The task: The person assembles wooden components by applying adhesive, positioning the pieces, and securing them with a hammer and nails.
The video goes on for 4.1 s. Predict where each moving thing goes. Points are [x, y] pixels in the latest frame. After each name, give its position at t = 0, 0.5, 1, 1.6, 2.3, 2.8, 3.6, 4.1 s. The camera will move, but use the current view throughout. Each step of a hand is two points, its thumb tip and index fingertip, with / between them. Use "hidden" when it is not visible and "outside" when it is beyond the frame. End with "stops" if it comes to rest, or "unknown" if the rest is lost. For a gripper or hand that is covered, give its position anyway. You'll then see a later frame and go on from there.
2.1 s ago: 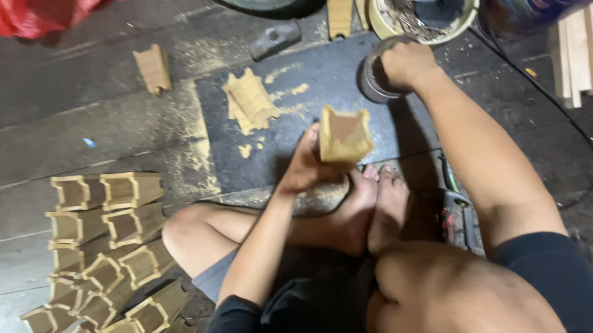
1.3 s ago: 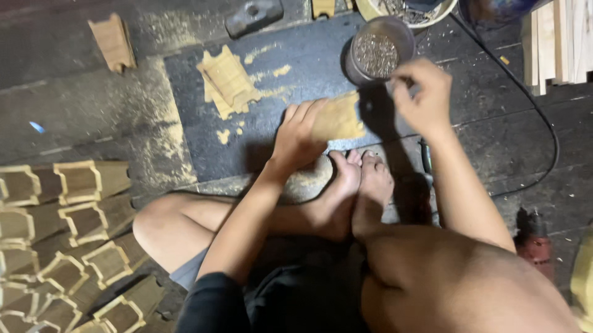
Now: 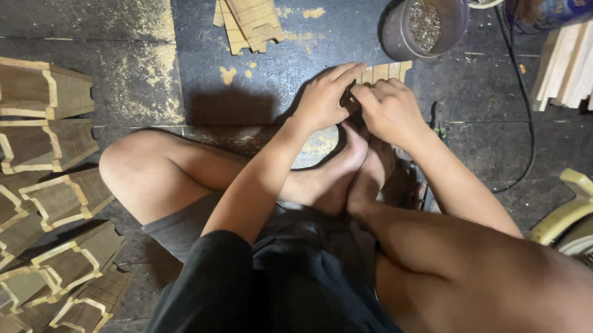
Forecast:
claw hammer with red and black handle: hidden hidden [420, 178] [396, 126] [415, 115] [430, 114] [405, 124] [447, 122]
left hand: [351, 107]/[363, 69] [357, 108]/[361, 98] [366, 107]/[363, 98] [361, 106]/[360, 99] [362, 105]/[360, 82] [358, 107]/[377, 75] [340, 103]/[375, 76] [357, 106]/[375, 78]
right hand: [366, 98]/[355, 90] [407, 150]/[433, 136] [369, 141]/[372, 130] [390, 144]/[394, 129] [408, 138]/[413, 123] [421, 137]/[435, 113] [394, 145]/[392, 131] [431, 147]/[438, 127]

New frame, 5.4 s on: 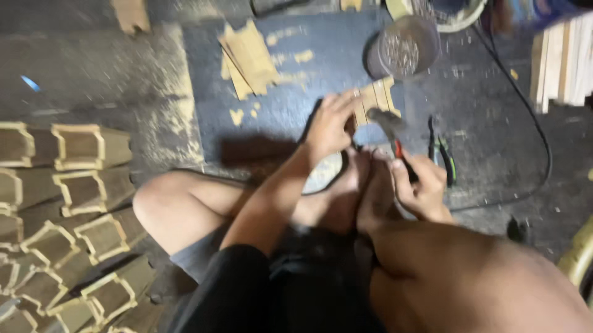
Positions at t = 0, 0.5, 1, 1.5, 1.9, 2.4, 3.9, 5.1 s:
tapered wooden box: [372, 100] [375, 104] [372, 103] [372, 97] [377, 94] [410, 196] [406, 193] outside
claw hammer with red and black handle: [396, 143] [379, 145] [391, 142] [385, 137] [524, 173] [503, 152] hidden hidden
left hand: [346, 127]/[363, 99] [349, 126]/[362, 100] [347, 135]/[360, 101] [349, 129]/[359, 96] [367, 126]/[371, 78] [407, 251]/[391, 206] outside/[361, 314] outside
right hand: [394, 163]/[398, 151] [381, 156]/[380, 147] [392, 160]/[393, 150] [383, 155]/[383, 146] [509, 189]/[515, 185] [362, 135]/[363, 128] [372, 247]/[466, 247] [307, 185]/[305, 150]

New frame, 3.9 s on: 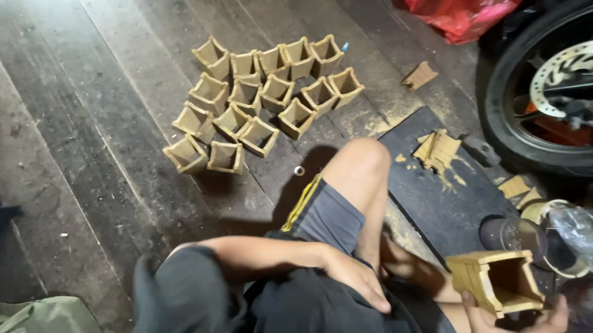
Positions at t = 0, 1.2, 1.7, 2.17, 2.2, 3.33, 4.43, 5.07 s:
tapered wooden box: [496, 280] [170, 68] [178, 78] [205, 61] stops
left hand: [383, 309]/[380, 315] [156, 67]/[162, 54] [177, 81]/[172, 89] [172, 67]/[158, 60] [181, 69]/[180, 64] [312, 311]/[319, 300] [403, 216]/[407, 206] [441, 168]/[440, 132]
right hand: [474, 271]/[558, 298] [414, 228]/[436, 214] [399, 251]/[408, 240] [364, 281]/[353, 256] [363, 281]/[358, 256] [427, 316]/[433, 303] outside outside

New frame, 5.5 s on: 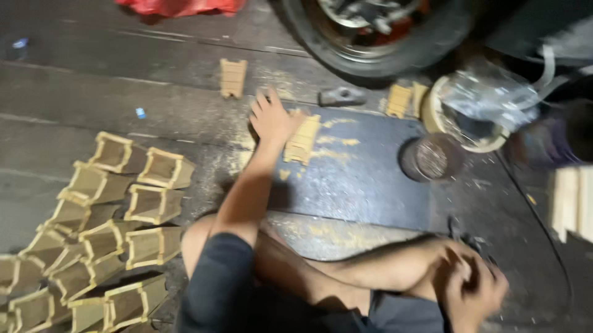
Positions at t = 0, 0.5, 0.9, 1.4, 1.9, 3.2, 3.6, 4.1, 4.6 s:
notched wooden panel: [233, 78] [230, 70] [234, 62] [340, 145] [373, 191] [381, 176] [372, 162] [389, 177] [384, 195]
pair of notched wooden panels: hidden hidden hidden [235, 79] [235, 79] [232, 67] [303, 93] [365, 181] [365, 195]
left hand: [300, 109]/[265, 84] [238, 81]/[219, 68] [245, 71]/[232, 62] [349, 164]/[332, 118] [383, 230]/[374, 165] [244, 76]/[226, 64] [312, 122]/[291, 71] [354, 186]/[375, 144] [360, 196]/[384, 159]
right hand: [457, 259]/[467, 254] [442, 243]/[450, 244] [455, 251]/[464, 247] [353, 185]/[362, 150] [374, 221]/[385, 194] [379, 196]/[391, 181] [370, 187]/[388, 165] [365, 199]/[398, 167] [356, 209]/[392, 173]

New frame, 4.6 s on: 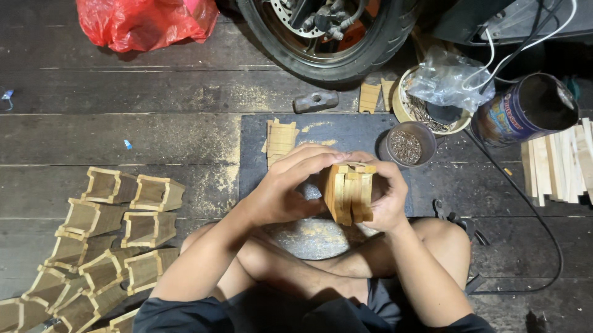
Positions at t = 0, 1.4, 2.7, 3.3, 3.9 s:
notched wooden panel: [361, 192] [247, 116] [239, 129] stops
notched wooden panel: [353, 192] [251, 160] [215, 76] [226, 129] [226, 129]
pair of notched wooden panels: [337, 194] [233, 160] [187, 156] [238, 156] [348, 151]
left hand: [332, 195]/[342, 159] [264, 181]/[231, 144] [209, 165]/[181, 149] [260, 164]/[228, 150] [300, 151]/[272, 125]
right hand: [334, 208]/[362, 171] [252, 136]/[256, 119] [247, 71]/[240, 60] [256, 128]/[250, 115] [343, 160]/[353, 135]

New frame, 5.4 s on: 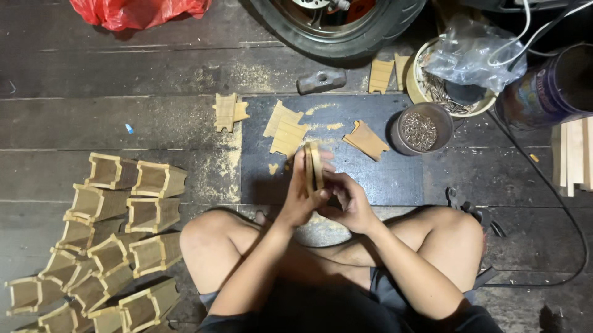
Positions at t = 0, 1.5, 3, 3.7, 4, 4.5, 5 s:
pair of notched wooden panels: [366, 140] [366, 140] [366, 140] [366, 140] [366, 140] [366, 140] [353, 138]
stack of grooved wooden panels: [285, 128] [290, 121] [367, 198] [344, 172] [295, 114] [277, 114] [273, 118]
grooved wooden panel: [314, 166] [356, 150] [384, 201] [369, 173] [353, 147] [333, 153] [324, 156]
left hand: [332, 193]/[317, 144] [296, 140]/[281, 111] [364, 219]/[360, 170] [348, 200]/[330, 145] [297, 133]/[286, 95] [291, 126]/[269, 95] [308, 177]/[285, 159]
right hand: [317, 204]/[322, 178] [344, 186]/[362, 152] [395, 181]/[368, 160] [344, 202]/[349, 163] [341, 174]/[350, 145] [332, 178]/[350, 155] [347, 140]/[353, 121]

